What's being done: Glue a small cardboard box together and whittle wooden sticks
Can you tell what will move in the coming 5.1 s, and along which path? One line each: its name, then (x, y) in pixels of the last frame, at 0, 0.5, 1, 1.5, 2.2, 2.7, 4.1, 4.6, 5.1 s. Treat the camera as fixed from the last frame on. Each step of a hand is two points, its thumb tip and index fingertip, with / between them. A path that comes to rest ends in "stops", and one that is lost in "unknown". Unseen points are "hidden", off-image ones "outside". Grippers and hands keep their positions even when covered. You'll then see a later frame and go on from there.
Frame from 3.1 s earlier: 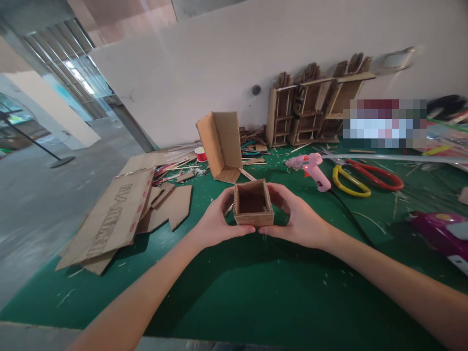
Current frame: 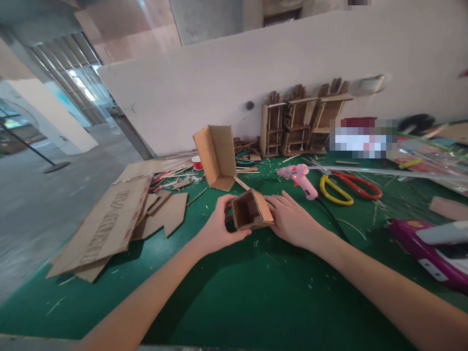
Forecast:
small square cardboard box: (251, 210) (227, 195) (232, 200) stops
tall folded cardboard piece: (217, 156) (217, 156) (217, 156) (217, 156) (217, 156) (217, 156) (217, 156) (235, 159) (251, 161)
left hand: (250, 231)/(239, 199) (219, 209)/(219, 188) (203, 204)/(214, 184) (252, 174)/(260, 177) (255, 171)/(257, 169) (253, 171)/(258, 172) (279, 103)/(281, 98) unknown
right hand: (266, 216)/(259, 203) (264, 215)/(259, 202) (265, 217)/(258, 202) (265, 216)/(258, 202) (265, 215)/(257, 202) (265, 216)/(257, 204) (261, 222)/(250, 201) (252, 224)/(249, 198) (238, 209)/(238, 178)

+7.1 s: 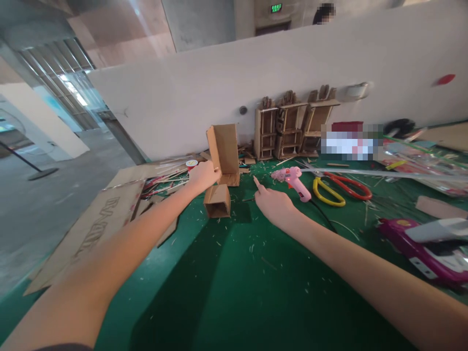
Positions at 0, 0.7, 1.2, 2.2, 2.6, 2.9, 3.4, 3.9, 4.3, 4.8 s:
tall folded cardboard piece: (224, 154) (221, 144) stops
thin wooden stick: hidden (190, 190) (235, 199) (240, 180) (238, 187) (237, 186) (239, 188) (240, 187) stops
slim metal utility knife: hidden (213, 187) (257, 187) (261, 192) (260, 191) (260, 189) (260, 194) (263, 187) (263, 199) (260, 221)
left hand: (216, 169)/(211, 171) (222, 125)/(211, 152) (231, 153)/(239, 162) (240, 160)/(243, 170) (233, 165)/(229, 155) (232, 165)/(232, 154) (236, 165)/(236, 155) (239, 166)/(242, 153) (242, 166)/(246, 152) (243, 166)/(248, 153)
right hand: (268, 200)/(260, 197) (246, 210)/(236, 184) (267, 196)/(261, 191) (266, 204)/(253, 190) (264, 201)/(257, 187) (270, 202)/(258, 181) (264, 197)/(266, 184) (268, 192)/(281, 193) (266, 205)/(278, 204) (267, 217)/(282, 221)

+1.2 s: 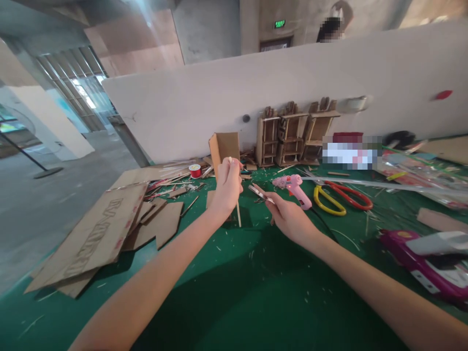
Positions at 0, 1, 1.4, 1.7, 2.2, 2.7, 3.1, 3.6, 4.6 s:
thin wooden stick: (238, 205) (243, 187) (240, 193) (240, 193) (242, 194) stops
slim metal utility knife: (260, 194) (263, 199) (262, 198) (262, 196) (262, 201) (265, 195) (265, 206) (261, 228) (261, 228)
left hand: (236, 160)/(243, 170) (243, 168)/(246, 177) (237, 172)/(233, 162) (235, 172)/(236, 162) (239, 172)/(239, 162) (242, 173)/(245, 161) stops
right hand: (269, 203)/(263, 198) (268, 211)/(255, 197) (266, 208)/(259, 194) (272, 209)/(260, 188) (266, 204)/(268, 191) (270, 199)/(282, 201) (268, 212)/(280, 212) (269, 224)/(283, 229) (268, 224)/(283, 231)

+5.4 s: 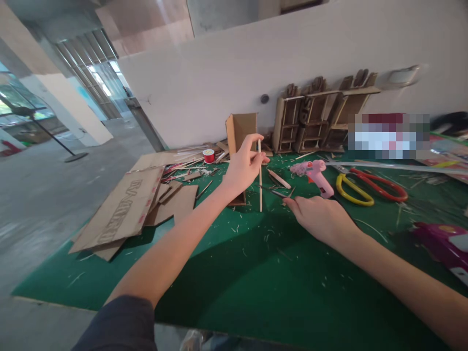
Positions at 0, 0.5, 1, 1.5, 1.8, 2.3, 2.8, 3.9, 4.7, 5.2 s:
slim metal utility knife: (279, 194) (279, 199) (280, 204) (279, 201) (277, 204) (275, 211) (279, 205) (280, 198) (280, 187) (281, 189)
left hand: (263, 154)/(265, 140) (261, 154)/(263, 139) (259, 154)/(260, 150) (256, 154)/(258, 151) (256, 154)/(256, 151) (258, 154)/(256, 152) (258, 154)/(255, 154) (260, 154)/(254, 155) (264, 154)/(257, 157) (265, 153)/(261, 156)
right hand: (287, 202)/(300, 211) (287, 208)/(300, 216) (288, 208)/(301, 216) (288, 203)/(301, 209) (286, 210)/(301, 218) (284, 215)/(300, 223) (286, 212)/(302, 222) (288, 206)/(302, 213) (288, 193)/(304, 201) (290, 196)/(306, 205)

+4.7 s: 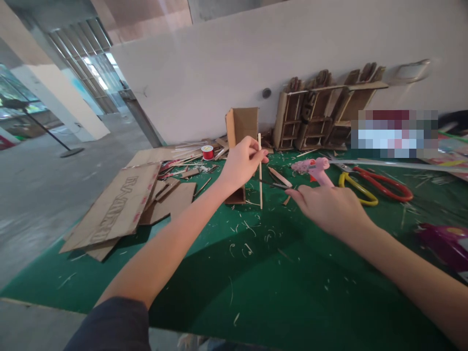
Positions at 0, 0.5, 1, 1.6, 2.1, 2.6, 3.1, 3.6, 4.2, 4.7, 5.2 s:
slim metal utility knife: (281, 186) (282, 188) (279, 210) (281, 190) (283, 185) (286, 183) (278, 202) (282, 187) (275, 209) (280, 193) (279, 197)
left hand: (265, 151)/(258, 154) (267, 150)/(262, 153) (262, 150)/(257, 153) (263, 149)/(260, 153) (269, 151)/(268, 157) (270, 155)/(275, 156) (265, 154)/(268, 142) (261, 154)/(262, 140) (259, 152)/(263, 139) (258, 151)/(258, 140) (257, 150)/(258, 139)
right hand: (290, 193)/(305, 201) (292, 196)/(308, 205) (289, 206)/(306, 213) (292, 194)/(308, 203) (293, 189)/(298, 189) (296, 186)/(293, 172) (284, 199)/(280, 181) (293, 194)/(290, 174) (285, 205)/(280, 192) (290, 198)/(285, 181) (286, 199)/(281, 182)

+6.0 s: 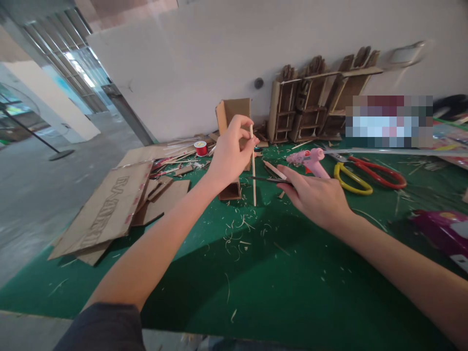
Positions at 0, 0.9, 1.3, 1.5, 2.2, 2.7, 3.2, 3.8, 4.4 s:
small square cardboard box: (230, 191) (230, 191) (230, 191) (230, 191) (230, 191) (224, 185) (208, 168) stops
thin wooden stick: (254, 166) (260, 173) (258, 172) (255, 172) (247, 164) (234, 167) (245, 160) (261, 176) (255, 166)
slim metal utility knife: (275, 180) (277, 178) (277, 180) (274, 184) (269, 189) (270, 189) (272, 183) (280, 177) (277, 162)
left hand: (257, 140)/(258, 124) (262, 145)/(261, 135) (257, 143)/(253, 135) (255, 143)/(251, 136) (250, 138)/(250, 127) (239, 142)/(241, 135) (242, 136)/(241, 126) (264, 146)/(265, 136) (256, 139)/(258, 126)
right hand: (286, 184)/(280, 166) (286, 181)/(281, 170) (283, 185)/(279, 174) (281, 184)/(276, 173) (278, 190)/(274, 175) (279, 191)/(274, 180) (281, 187)/(276, 172) (286, 178)/(283, 160) (283, 163)/(281, 143)

